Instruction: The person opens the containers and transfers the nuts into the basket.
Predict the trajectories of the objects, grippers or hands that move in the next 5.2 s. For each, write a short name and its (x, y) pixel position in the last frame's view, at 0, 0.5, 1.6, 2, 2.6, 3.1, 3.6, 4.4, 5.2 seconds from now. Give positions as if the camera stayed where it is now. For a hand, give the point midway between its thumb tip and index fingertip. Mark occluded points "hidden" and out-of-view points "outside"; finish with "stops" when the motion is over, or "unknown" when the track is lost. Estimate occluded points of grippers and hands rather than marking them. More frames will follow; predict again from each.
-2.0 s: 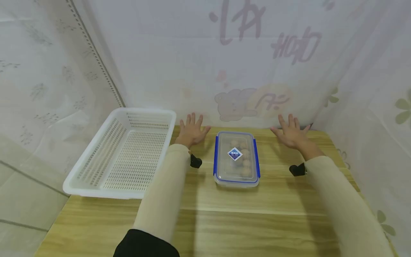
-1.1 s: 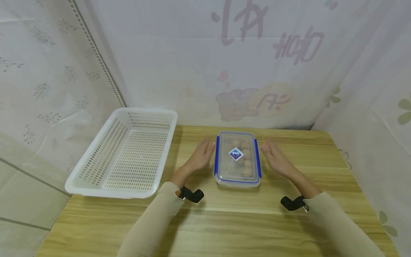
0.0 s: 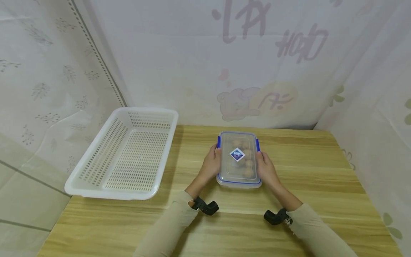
clear plastic lid with blue trim: (239, 157) (239, 158) (239, 158) (239, 159) (239, 159) (239, 158) (239, 159) (239, 158) (246, 147)
left hand: (214, 146) (213, 146) (213, 147) (213, 147) (211, 153) (209, 151) (217, 154) (218, 154) (224, 139)
right hand: (255, 152) (255, 153) (249, 151) (248, 151) (248, 152) (249, 152) (252, 155) (252, 156) (261, 140)

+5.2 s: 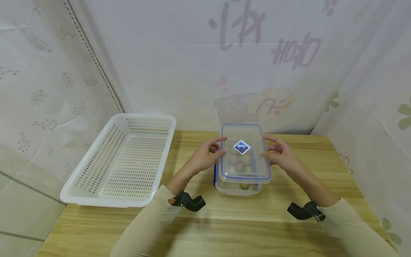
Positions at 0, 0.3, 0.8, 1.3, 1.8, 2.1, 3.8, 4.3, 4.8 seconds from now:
clear plastic lid with blue trim: (244, 151) (247, 145) (251, 133) (256, 135) (273, 146) (287, 154) (292, 174) stops
left hand: (221, 144) (219, 140) (222, 141) (230, 128) (247, 132) (259, 140) unknown
right hand: (259, 144) (266, 138) (268, 143) (277, 127) (290, 135) (301, 143) (306, 167) (308, 168) (308, 162)

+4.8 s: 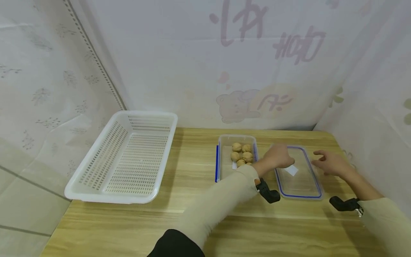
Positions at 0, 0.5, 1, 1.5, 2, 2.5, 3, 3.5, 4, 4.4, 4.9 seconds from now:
left hand: (287, 161) (282, 142) (257, 140) (238, 142) (234, 144) (234, 152) (236, 150) (232, 146) (233, 149) (233, 147) (234, 144)
right hand: (311, 158) (302, 153) (284, 151) (267, 154) (255, 159) (252, 161) stops

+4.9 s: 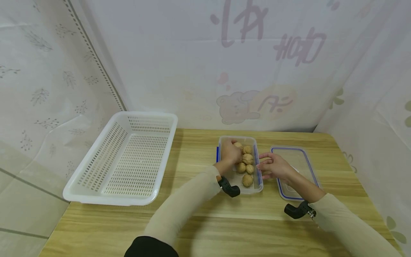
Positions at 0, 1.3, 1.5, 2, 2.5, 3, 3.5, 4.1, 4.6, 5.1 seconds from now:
walnut: (238, 146) (226, 125) (218, 121) (186, 117) (165, 117) (156, 124) (162, 130) (164, 135) stops
left hand: (234, 145) (224, 125) (214, 121) (182, 116) (160, 116) (151, 122) (157, 129) (159, 135) stops

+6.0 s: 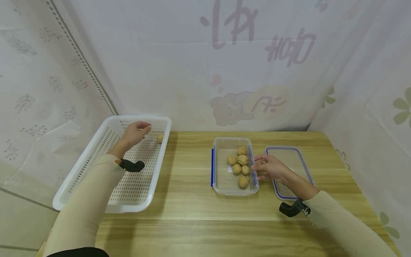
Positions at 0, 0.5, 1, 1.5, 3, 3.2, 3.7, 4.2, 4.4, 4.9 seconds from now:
left hand: (144, 126) (142, 122) (150, 123) (167, 125) (225, 140) (229, 143) (237, 146) (239, 149) stops

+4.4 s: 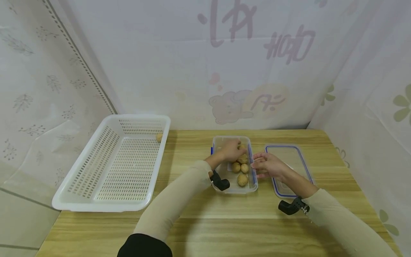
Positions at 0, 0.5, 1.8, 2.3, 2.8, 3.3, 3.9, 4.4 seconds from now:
walnut: (243, 148) (243, 149) (241, 148) (238, 139) (218, 121) (189, 115) (163, 115) (149, 124)
left hand: (239, 146) (239, 149) (238, 146) (236, 137) (215, 120) (184, 112) (157, 113) (144, 121)

